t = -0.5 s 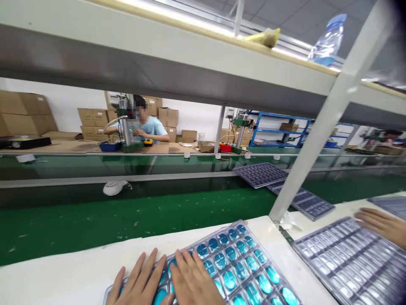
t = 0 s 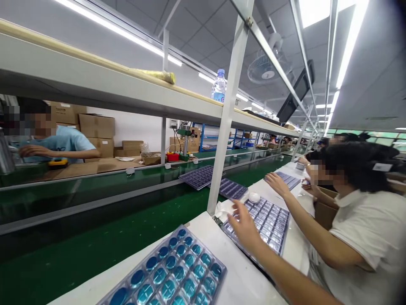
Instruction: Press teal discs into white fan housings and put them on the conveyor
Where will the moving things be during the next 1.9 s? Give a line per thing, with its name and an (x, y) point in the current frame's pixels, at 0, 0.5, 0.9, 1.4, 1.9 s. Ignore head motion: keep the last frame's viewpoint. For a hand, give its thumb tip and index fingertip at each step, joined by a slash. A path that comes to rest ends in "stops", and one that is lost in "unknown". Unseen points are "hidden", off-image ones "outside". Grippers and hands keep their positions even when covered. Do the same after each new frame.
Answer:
white round fan housing: (254, 197) (218, 226) (150, 277) outside outside
right hand: (229, 212)/(230, 200) (252, 192)/(258, 190) (159, 288)/(178, 225) (133, 296)/(137, 300) outside

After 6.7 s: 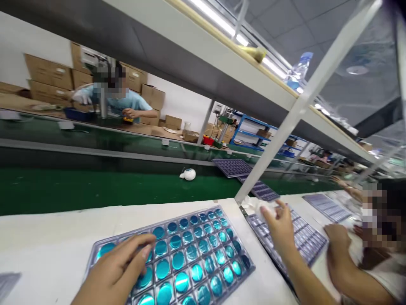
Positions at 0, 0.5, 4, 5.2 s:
white round fan housing: (269, 209) (129, 236) (96, 198) (96, 198)
right hand: (259, 205)/(272, 199) (172, 231)/(173, 232) (191, 206)/(187, 205) (177, 236)/(165, 234)

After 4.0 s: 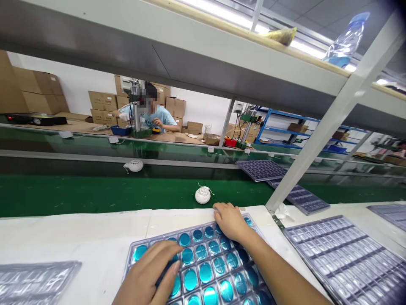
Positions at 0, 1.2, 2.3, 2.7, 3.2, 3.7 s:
left hand: (177, 262)/(184, 244) (191, 286)/(189, 248) (187, 294)/(191, 250) outside/(194, 259) outside/(176, 251) outside/(200, 254)
right hand: (217, 212)/(213, 210) (204, 243)/(192, 239) (197, 248)/(194, 238) (197, 246)/(200, 239) (198, 246)/(206, 241) (199, 246)/(206, 242)

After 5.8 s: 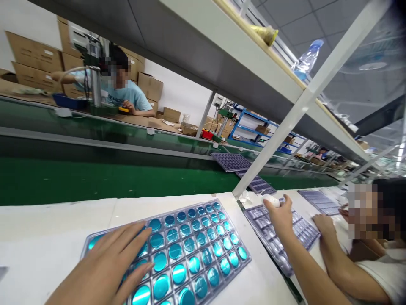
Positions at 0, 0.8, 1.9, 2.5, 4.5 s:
white round fan housing: (272, 202) (126, 234) (135, 247) (135, 256) (170, 219)
teal disc: hidden hidden (169, 240) (150, 266) (178, 211)
right hand: (263, 198)/(278, 194) (174, 255)/(179, 253) (171, 240)/(171, 252) (156, 269)/(146, 270) (177, 208)/(173, 213)

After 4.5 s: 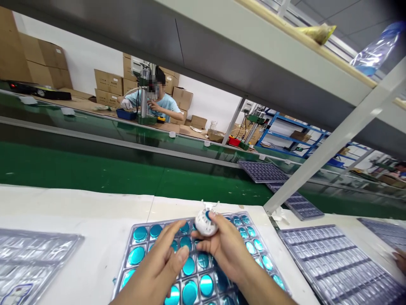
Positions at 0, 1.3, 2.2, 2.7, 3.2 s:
white round fan housing: (206, 222) (159, 158) stops
white round fan housing: hidden hidden (323, 231) (275, 239) (223, 246)
left hand: (187, 241)/(183, 222) (190, 296)/(195, 243) (183, 279)/(192, 245) unknown
right hand: (208, 212)/(203, 216) outside (240, 238)/(232, 237) (325, 217)/(332, 217) (217, 269)/(238, 210)

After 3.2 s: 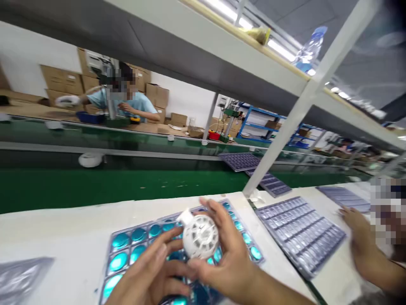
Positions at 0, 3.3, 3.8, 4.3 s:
white round fan housing: (200, 236) (189, 208) (187, 190) (187, 190)
right hand: (197, 256)/(213, 200) (185, 220)/(184, 198) (277, 185)/(285, 181) unknown

